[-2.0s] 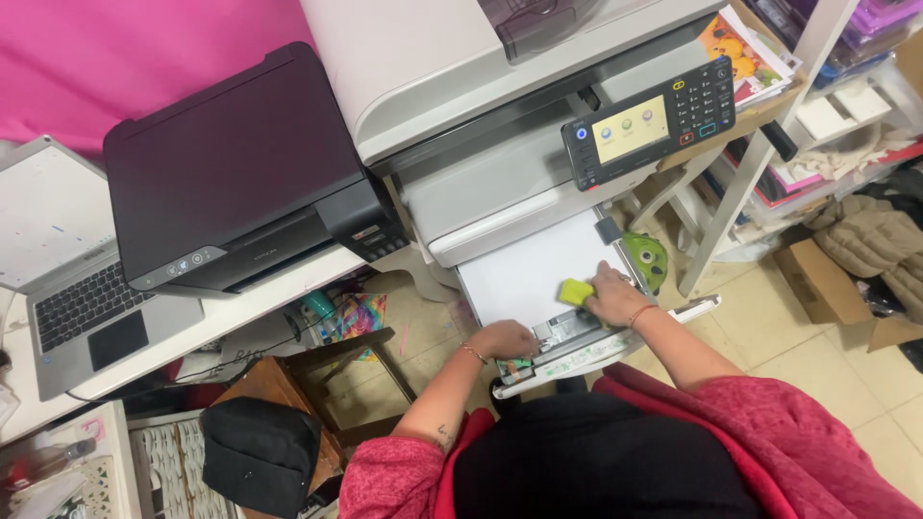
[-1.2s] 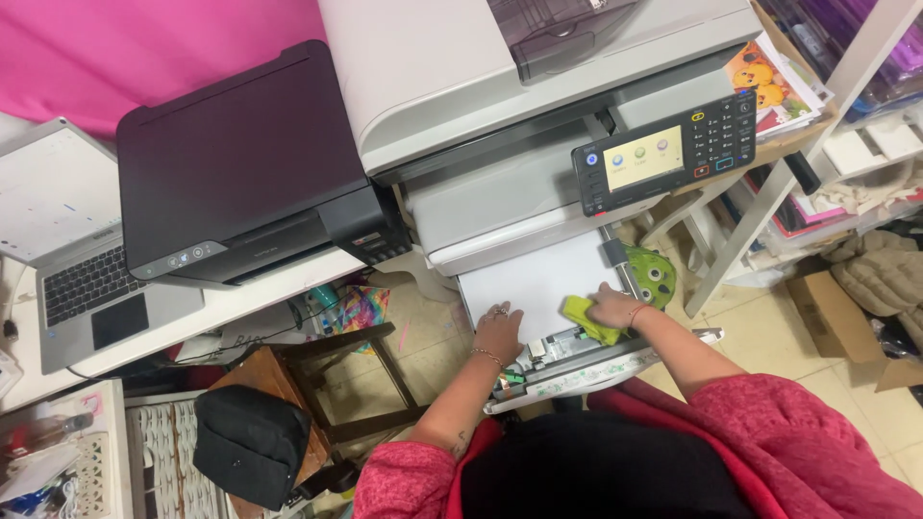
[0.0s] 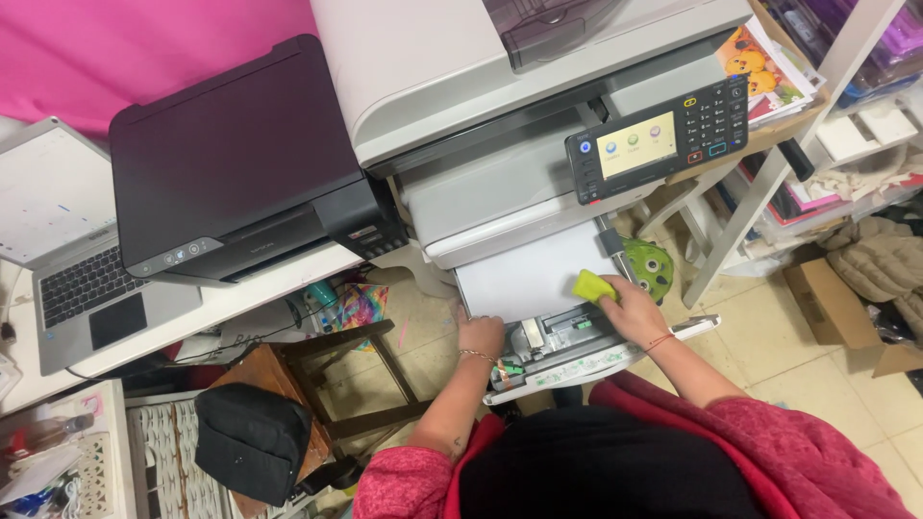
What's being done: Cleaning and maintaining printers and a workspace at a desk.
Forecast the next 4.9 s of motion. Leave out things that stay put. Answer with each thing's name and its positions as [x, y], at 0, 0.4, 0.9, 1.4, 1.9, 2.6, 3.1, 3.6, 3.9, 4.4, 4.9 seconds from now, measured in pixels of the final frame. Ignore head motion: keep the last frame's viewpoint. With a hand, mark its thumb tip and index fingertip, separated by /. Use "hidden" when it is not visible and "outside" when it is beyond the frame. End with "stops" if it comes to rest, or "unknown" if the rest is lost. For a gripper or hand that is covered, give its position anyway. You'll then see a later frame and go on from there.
lime green cleaning cloth: [593, 287] [547, 316] [537, 320] [548, 368] [552, 333] [384, 266] [358, 214] [455, 229] [500, 218] [544, 208] [425, 273]
stack of white paper: [534, 275] [538, 267] [545, 272] [537, 303] [495, 340] [289, 270] [260, 201] [246, 196] stops
left hand: [494, 322]/[495, 329] [495, 289]/[499, 292] [454, 264]/[456, 285] [478, 314]/[469, 304] [415, 359]/[410, 341] [169, 330]/[173, 315] [165, 290]/[167, 283] [334, 277]/[333, 269] [449, 280]/[431, 247] [464, 274]/[433, 241] [337, 267]/[339, 254]
right hand: [602, 298]/[597, 279] [559, 322]/[547, 307] [559, 320]/[544, 308] [572, 366]/[552, 360] [566, 328]/[546, 326] [377, 275]/[372, 258] [338, 229]/[350, 205] [419, 272]/[426, 228] [484, 247]/[477, 228] [531, 242]/[526, 222] [424, 298]/[413, 282]

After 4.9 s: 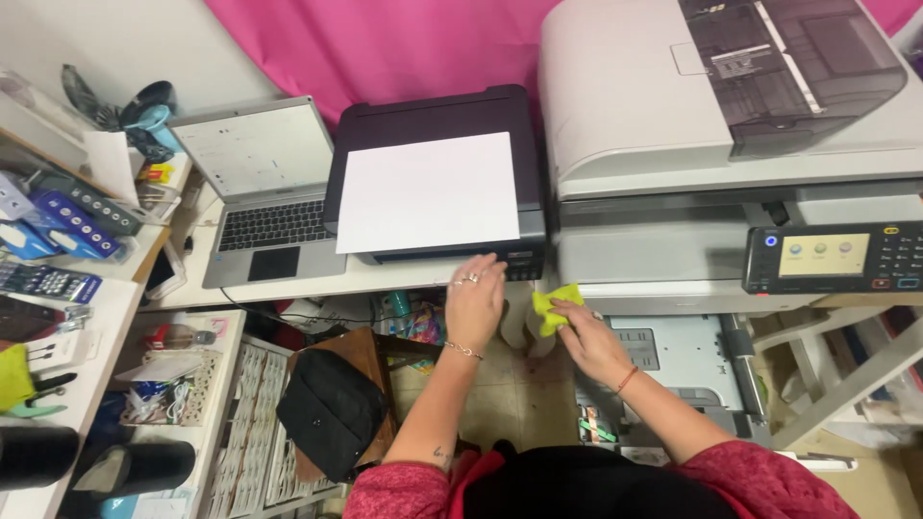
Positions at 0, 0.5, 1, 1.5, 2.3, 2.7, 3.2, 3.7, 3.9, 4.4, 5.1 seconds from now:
lime green cleaning cloth: [557, 307] [567, 270] [627, 241] stops
white paper sheet: hidden hidden [436, 200] [435, 222] [528, 330] [631, 376] [667, 375] [659, 367] [658, 364] [665, 353] [669, 353]
left hand: [500, 275]/[504, 265] [437, 248]/[442, 237] [439, 245]/[442, 239] [444, 268]/[448, 265] [441, 331]/[439, 329] [545, 372]/[539, 371] [589, 367]/[575, 367] [580, 359]/[570, 360] [581, 356]/[570, 359] [597, 352]/[577, 345] [656, 413]/[627, 386]
right hand: [559, 329]/[550, 311] [570, 290]/[556, 270] [593, 273]/[606, 243] [557, 255]/[537, 270] [616, 390]/[617, 383] [728, 432]/[739, 416] [754, 407]/[763, 390] [753, 407]/[750, 394] [750, 405]/[746, 393] [752, 401]/[749, 385] [712, 404]/[717, 392]

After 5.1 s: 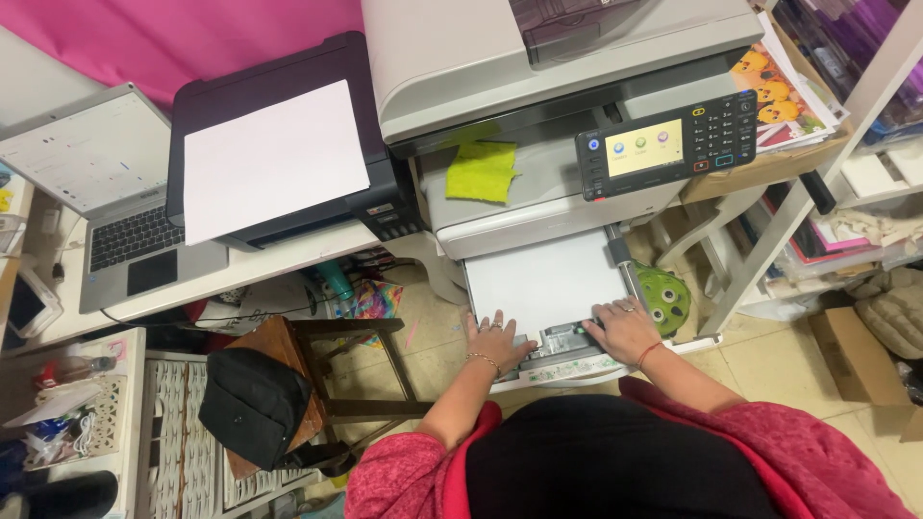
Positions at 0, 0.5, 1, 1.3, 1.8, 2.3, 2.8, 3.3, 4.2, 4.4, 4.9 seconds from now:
white paper sheet: hidden hidden hidden hidden hidden [304, 165] [362, 234] [474, 294] [556, 299] [555, 296] [547, 290]
left hand: [534, 340]/[513, 321] [470, 306]/[471, 299] [300, 275]/[293, 283] [217, 263]/[225, 271] [217, 257]/[230, 255] [215, 251]/[228, 248] [238, 268]/[255, 269] [382, 321]/[386, 317] [487, 310]/[481, 306] [488, 307]/[484, 302] [519, 319]/[511, 309]
right hand: [586, 322]/[595, 310] [532, 308]/[528, 297] [370, 263]/[395, 270] [306, 224]/[292, 202] [303, 206]/[297, 195] [297, 207]/[299, 202] [370, 275]/[358, 268] [492, 341]/[487, 332] [591, 330]/[583, 322] [586, 333]/[582, 323] [578, 331]/[590, 310]

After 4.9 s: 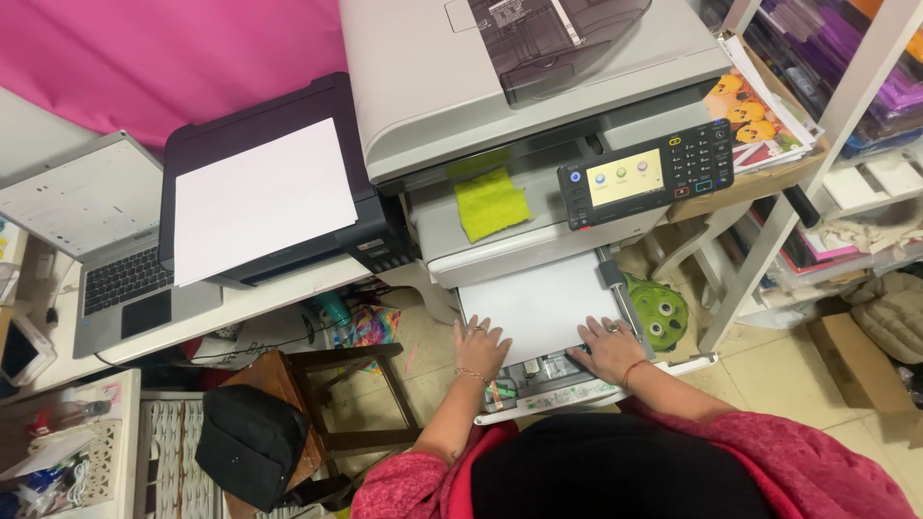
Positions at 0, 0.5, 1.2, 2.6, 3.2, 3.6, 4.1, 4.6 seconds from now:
left hand: [510, 340]/[501, 330] [526, 344]/[514, 333] [514, 309]/[488, 290] [536, 363]/[532, 362] [560, 359]/[551, 334] [558, 353]/[546, 325] [558, 356]/[547, 329] [554, 361]/[544, 333]
right hand: [568, 350]/[579, 327] [565, 345]/[582, 331] [571, 346]/[581, 343] [573, 348]/[579, 345] [568, 358]/[562, 328] stops

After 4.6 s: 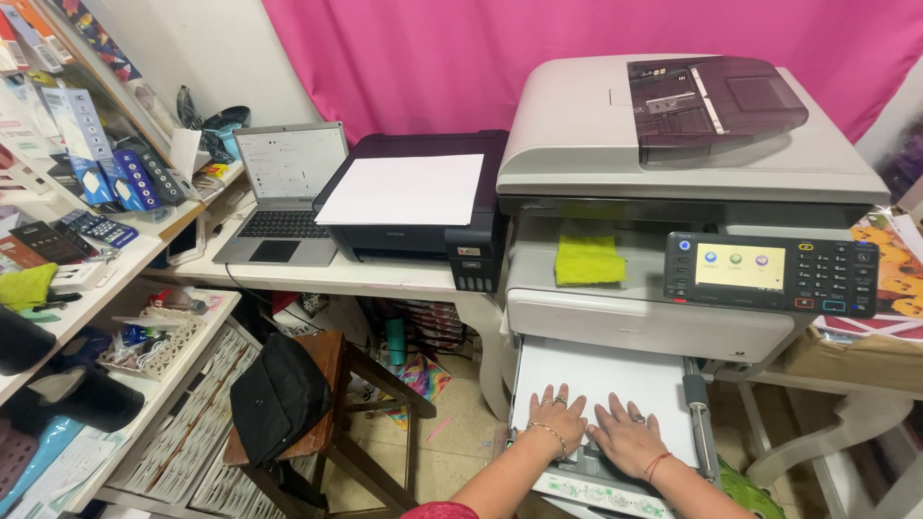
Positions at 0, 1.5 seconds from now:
left hand: [579, 424]/[581, 398] [504, 398]/[511, 392]
right hand: [590, 427]/[597, 406] [526, 401]/[527, 377]

